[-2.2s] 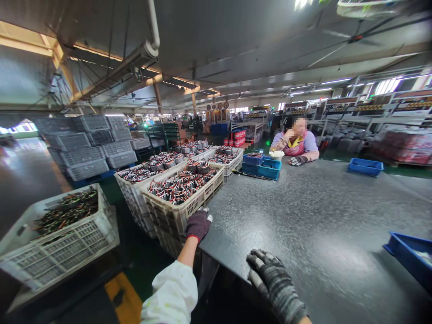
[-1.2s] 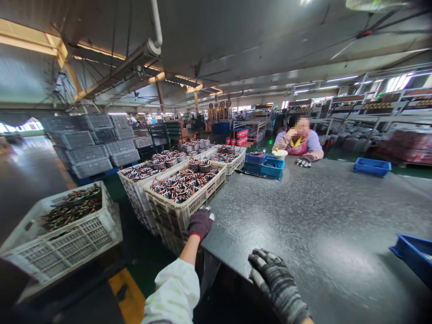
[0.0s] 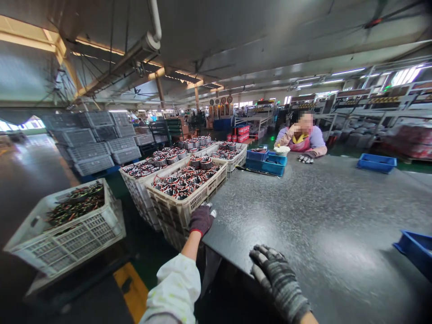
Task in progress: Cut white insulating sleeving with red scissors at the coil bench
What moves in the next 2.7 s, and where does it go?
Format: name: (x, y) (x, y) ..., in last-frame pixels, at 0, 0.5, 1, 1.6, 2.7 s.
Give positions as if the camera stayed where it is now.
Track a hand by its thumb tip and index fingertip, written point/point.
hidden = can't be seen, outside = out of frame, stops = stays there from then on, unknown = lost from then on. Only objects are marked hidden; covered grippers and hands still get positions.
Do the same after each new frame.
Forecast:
right hand: (257, 265)/(251, 252) (257, 266)/(251, 253) (249, 260)/(246, 248) stops

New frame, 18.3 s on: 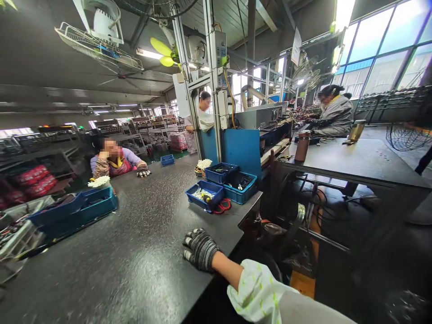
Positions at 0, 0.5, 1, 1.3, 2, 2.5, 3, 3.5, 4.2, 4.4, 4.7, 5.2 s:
right hand: (182, 256)/(183, 244) (187, 251)/(184, 236) (188, 254)/(186, 246) (193, 253)/(191, 245) (193, 254)/(191, 245) (194, 254)/(193, 245) (193, 256)/(194, 245) (192, 248)/(197, 225) (194, 252)/(194, 241) (194, 252)/(193, 242) (194, 249)/(194, 235) (194, 253)/(193, 242)

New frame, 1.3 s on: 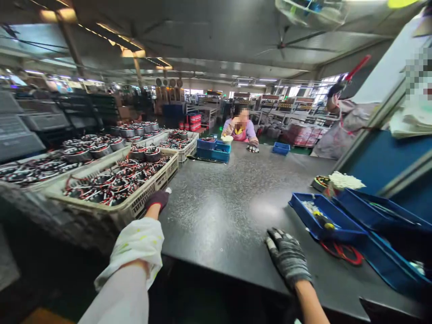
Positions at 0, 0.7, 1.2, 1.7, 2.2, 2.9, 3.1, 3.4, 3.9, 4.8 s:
right hand: (270, 238)/(270, 230) (270, 239)/(270, 230) (271, 240)/(272, 232) (271, 241)/(272, 233) (279, 236)/(294, 224) (273, 239)/(274, 231) (272, 239)/(273, 230) (274, 237)/(279, 227) (271, 239)/(273, 230) (271, 239)/(272, 230)

